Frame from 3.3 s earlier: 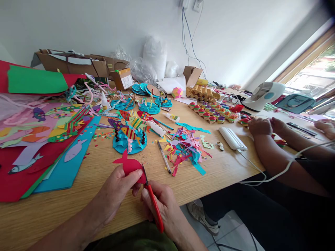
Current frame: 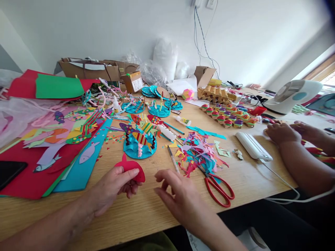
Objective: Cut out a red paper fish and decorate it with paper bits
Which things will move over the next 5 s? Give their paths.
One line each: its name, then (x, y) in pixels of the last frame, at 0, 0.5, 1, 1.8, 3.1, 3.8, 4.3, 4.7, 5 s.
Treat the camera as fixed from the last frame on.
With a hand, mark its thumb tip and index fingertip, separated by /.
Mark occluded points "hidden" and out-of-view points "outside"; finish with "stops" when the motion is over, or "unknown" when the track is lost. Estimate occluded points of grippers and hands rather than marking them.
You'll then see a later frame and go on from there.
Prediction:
red paper fish: (132, 169) (142, 173) (141, 173) (140, 172) (124, 169) (129, 169) (131, 170) (132, 172) (127, 168)
red-handled scissors: (214, 184) (214, 184) (214, 184) (214, 184) (212, 185) (204, 201) (165, 178) (166, 180) (170, 184)
left hand: (142, 170)/(141, 181) (140, 173)/(139, 178) (146, 176)/(145, 180) (141, 172)/(142, 176) (139, 171)/(134, 180) (142, 174)/(138, 182) (144, 176)/(139, 184) (145, 180)/(139, 188) (141, 176)/(135, 186)
right hand: (159, 189)/(155, 183) (145, 183)/(148, 172) (142, 183)/(146, 179) (150, 174)/(154, 177) (225, 193)/(219, 192) (182, 205)/(192, 204) (147, 183)/(155, 177) (146, 186)/(156, 178) (156, 176)/(162, 185)

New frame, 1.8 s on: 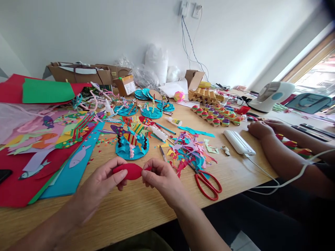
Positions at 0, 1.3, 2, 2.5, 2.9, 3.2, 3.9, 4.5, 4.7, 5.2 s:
red paper fish: (130, 171) (114, 168) (119, 168) (120, 169) (122, 171) (116, 167) (119, 166) (121, 168) (124, 168) (125, 168)
red-handled scissors: (204, 181) (202, 181) (187, 192) (152, 174) (153, 175) (157, 179) (145, 207) (145, 207) (146, 208) (147, 208)
left hand: (131, 170)/(132, 175) (129, 170)/(124, 179) (132, 173)/(128, 180) (134, 174)/(129, 182) (134, 177)/(129, 186) (131, 174)/(124, 184) (135, 171)/(132, 180) (137, 173)/(134, 180) (137, 172)/(135, 181) (139, 173)/(137, 183)
right hand: (140, 172)/(144, 175) (214, 187)/(208, 187) (168, 198)/(179, 198) (137, 180)/(144, 174) (134, 183)/(145, 176) (146, 173)/(151, 182) (131, 193)/(130, 210) (131, 193)/(129, 209) (132, 192)/(129, 208) (136, 193)/(133, 209)

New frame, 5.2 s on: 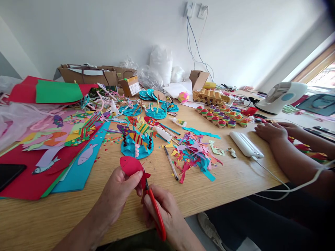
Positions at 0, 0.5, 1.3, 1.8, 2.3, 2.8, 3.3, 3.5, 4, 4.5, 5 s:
red paper fish: (132, 167) (133, 167) (132, 167) (133, 168) (133, 168) (134, 168) (133, 170) stops
right hand: (142, 191)/(139, 207) (142, 191)/(139, 206) (139, 195)/(141, 209) (142, 193)/(137, 204) (144, 193)/(141, 207) (143, 192)/(137, 205) (142, 194)/(138, 205) (142, 193)/(135, 202) (140, 196)/(140, 208) (143, 194)/(144, 211) (143, 195)/(142, 208)

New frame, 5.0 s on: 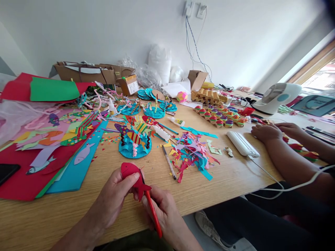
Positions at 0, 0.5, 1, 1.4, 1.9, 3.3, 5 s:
red paper fish: (132, 172) (132, 173) (131, 173) (113, 172) (115, 168) (135, 184) (135, 184)
red-handled scissors: (151, 205) (152, 206) (152, 204) (198, 193) (204, 179) (201, 176) (201, 176)
left hand: (143, 175)/(139, 184) (143, 177)/(137, 185) (143, 175)/(142, 179) (127, 175)/(121, 182) (127, 169)/(122, 172) (117, 174)/(116, 174) (129, 182)/(134, 186)
right hand: (140, 195)/(140, 208) (141, 194)/(145, 212) (142, 193)/(148, 211) (197, 188)/(200, 193) (204, 176)/(207, 179) (156, 168)/(150, 169) (170, 138)/(166, 140)

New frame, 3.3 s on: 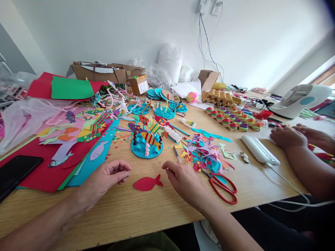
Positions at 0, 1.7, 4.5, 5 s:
stack of colored paper sheets: (77, 151) (77, 151) (72, 138) (72, 140)
left hand: (132, 173)/(130, 172) (144, 182)/(148, 186) (96, 161)/(94, 167) (96, 157)/(93, 166)
right hand: (169, 169)/(162, 170) (183, 139)/(179, 141) unknown

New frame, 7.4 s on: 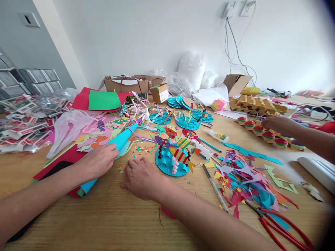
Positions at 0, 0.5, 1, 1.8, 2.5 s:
stack of colored paper sheets: (92, 146) (91, 148) (90, 147) (93, 152) (100, 153)
small colorful paper bits: (137, 155) (136, 153) (134, 171) (137, 173) (141, 177)
left hand: (112, 155)/(113, 162) (112, 157)/(112, 162) (113, 159)/(116, 163) (119, 161)/(123, 166) (136, 163)/(142, 167)
right hand: (117, 180)/(127, 169) (113, 182)/(121, 168) (124, 164)/(134, 154) (113, 212)/(123, 184) (153, 198)/(150, 184)

